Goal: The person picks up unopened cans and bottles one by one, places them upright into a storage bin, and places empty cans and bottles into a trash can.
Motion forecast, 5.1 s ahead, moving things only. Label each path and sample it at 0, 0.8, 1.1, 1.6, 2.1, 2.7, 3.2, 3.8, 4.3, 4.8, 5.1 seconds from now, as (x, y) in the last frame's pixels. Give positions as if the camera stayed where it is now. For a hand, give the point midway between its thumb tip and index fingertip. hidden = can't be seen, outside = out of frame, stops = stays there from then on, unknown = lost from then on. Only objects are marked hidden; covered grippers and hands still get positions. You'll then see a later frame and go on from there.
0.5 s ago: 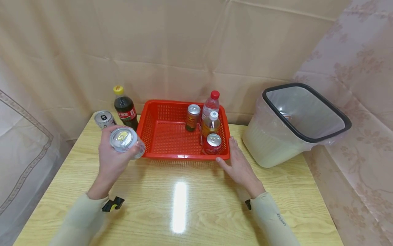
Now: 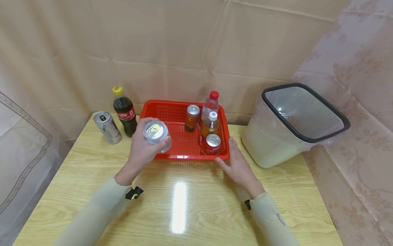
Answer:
silver and pink can with gold tab: (158, 136) (182, 130) (187, 129) (191, 130) (192, 132) stops
left hand: (163, 130) (188, 121) (193, 122) (197, 125) (196, 128) (197, 128) (198, 126) (184, 129) (164, 131) (130, 127) (106, 122)

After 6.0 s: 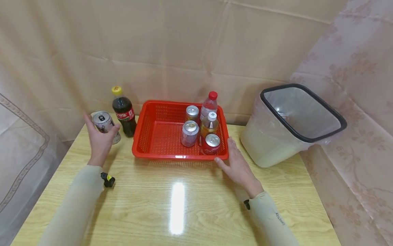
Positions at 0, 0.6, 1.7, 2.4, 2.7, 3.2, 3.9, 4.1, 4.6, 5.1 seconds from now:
tall silver can with black tab: (107, 127) (108, 128) (104, 133) (101, 130) (106, 129) (125, 127) (161, 129) (168, 131) (188, 135) (191, 137)
left hand: (101, 118) (109, 118) (105, 123) (103, 120) (109, 119) (130, 120) (166, 123) (174, 124) (192, 128) (197, 132)

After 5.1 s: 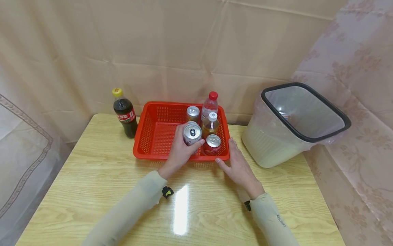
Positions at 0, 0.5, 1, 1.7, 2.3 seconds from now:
left hand: (198, 133) (199, 136) (197, 138) (197, 136) (179, 125)

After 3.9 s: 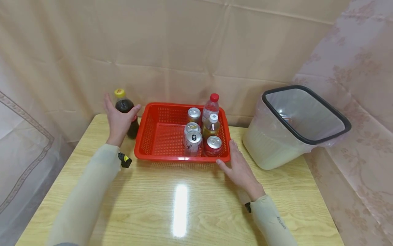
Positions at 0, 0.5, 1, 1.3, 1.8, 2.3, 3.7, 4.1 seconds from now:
cola bottle with yellow cap: (127, 115) (127, 115) (126, 112) (125, 106) (126, 101) (131, 102) (168, 126) (172, 131)
left hand: (124, 99) (130, 104) (129, 100) (129, 95) (130, 89) (137, 90) (175, 117) (178, 120)

